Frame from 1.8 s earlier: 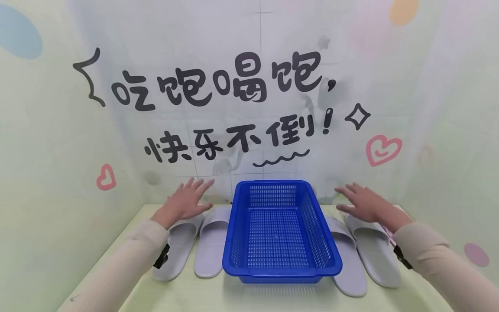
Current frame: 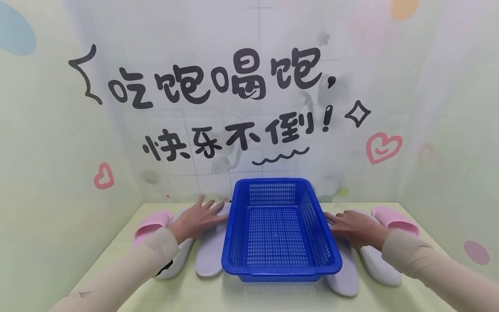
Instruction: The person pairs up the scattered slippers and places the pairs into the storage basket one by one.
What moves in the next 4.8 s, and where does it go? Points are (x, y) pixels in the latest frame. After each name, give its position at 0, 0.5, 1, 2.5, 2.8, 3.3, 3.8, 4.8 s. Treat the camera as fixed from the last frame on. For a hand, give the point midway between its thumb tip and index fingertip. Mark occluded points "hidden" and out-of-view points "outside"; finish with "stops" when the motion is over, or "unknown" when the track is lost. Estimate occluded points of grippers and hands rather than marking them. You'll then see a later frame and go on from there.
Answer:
pale lavender slipper: (212, 242) (210, 230) (208, 213) (240, 200) (239, 203) (242, 204) (242, 204) (246, 204)
pale lavender slipper: (345, 257) (347, 247) (345, 219) (314, 203) (313, 206) stops
left hand: (211, 222) (204, 209) (199, 202) (220, 202) (220, 205) (222, 206) stops
right hand: (325, 234) (336, 230) (341, 210) (320, 203) (318, 206) (318, 207) (315, 208) (312, 208)

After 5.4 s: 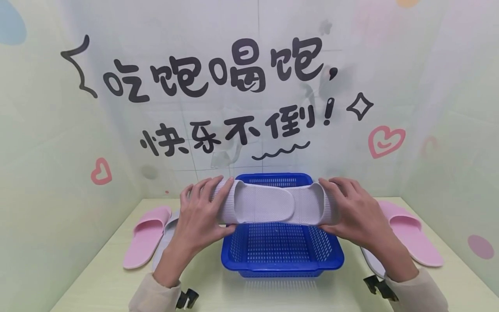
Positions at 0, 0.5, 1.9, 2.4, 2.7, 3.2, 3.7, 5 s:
pale lavender slipper: (248, 202) (249, 203) (254, 205) (255, 206) (257, 206) (258, 207) (260, 208) (262, 209)

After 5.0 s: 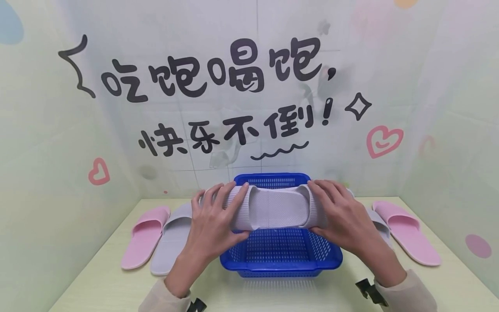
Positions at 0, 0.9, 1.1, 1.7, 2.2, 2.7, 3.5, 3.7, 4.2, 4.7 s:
pale lavender slipper: (261, 209) (263, 210) (264, 210) (265, 212) (265, 214) (266, 214) (265, 217) stops
pale lavender slipper: (311, 207) (309, 208) (309, 208) (308, 210) (307, 211) (306, 213) (303, 215) (302, 216) (299, 217) (295, 219)
left hand: (242, 210) (245, 213) (246, 214) (248, 215) (250, 216) (252, 217) (255, 219) (256, 219) (257, 219) (260, 221)
right hand: (301, 207) (298, 208) (298, 209) (296, 211) (295, 212) (293, 213) (290, 217) (289, 218) (287, 219) (282, 220)

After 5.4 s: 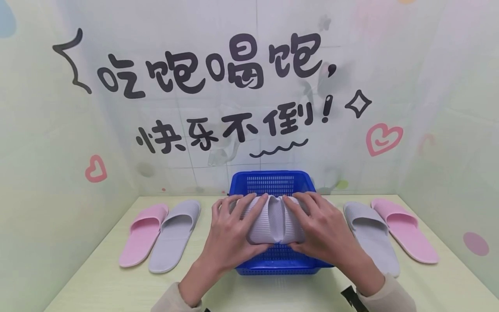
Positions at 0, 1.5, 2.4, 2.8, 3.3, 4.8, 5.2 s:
pale lavender slipper: (265, 219) (268, 201) (270, 222) (259, 232) stops
pale lavender slipper: (291, 219) (296, 216) (260, 191) (254, 203) (255, 203) (259, 209) (259, 209)
left hand: (262, 221) (218, 190) (230, 215) (229, 215) (230, 215) (182, 211) (180, 221)
right hand: (278, 222) (284, 220) (253, 203) (247, 218) (252, 220) (350, 212) (350, 220)

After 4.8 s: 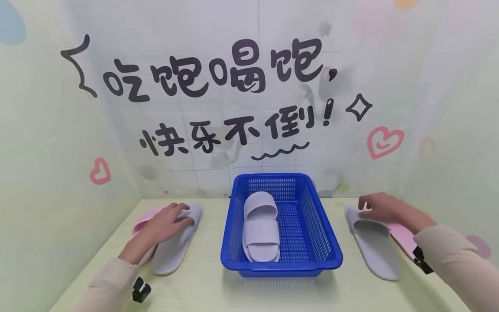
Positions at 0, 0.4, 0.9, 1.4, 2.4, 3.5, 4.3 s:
light gray slipper: (176, 238) (179, 240) (189, 246) (194, 248) (189, 220) (233, 192) (241, 194)
light gray slipper: (373, 241) (372, 242) (364, 252) (358, 252) (364, 215) (325, 197) (319, 196)
left hand: (185, 213) (182, 223) (183, 234) (185, 233) (176, 209) (209, 195) (215, 197)
right hand: (352, 214) (351, 222) (359, 231) (353, 236) (363, 207) (334, 196) (327, 198)

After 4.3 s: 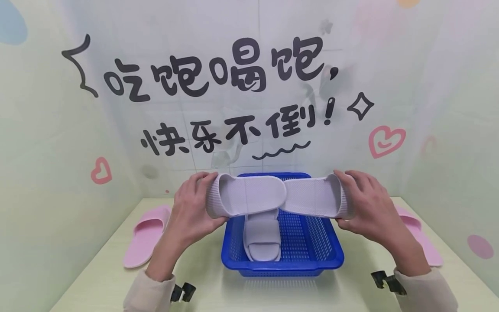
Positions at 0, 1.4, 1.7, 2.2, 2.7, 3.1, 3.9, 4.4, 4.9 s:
light gray slipper: (241, 194) (245, 199) (246, 199) (248, 200) (250, 200) (251, 201) (254, 202) stops
left hand: (215, 196) (223, 202) (224, 202) (225, 202) (227, 203) (228, 204) (231, 204) stops
right hand: (328, 198) (327, 200) (327, 200) (325, 201) (324, 202) (322, 203) stops

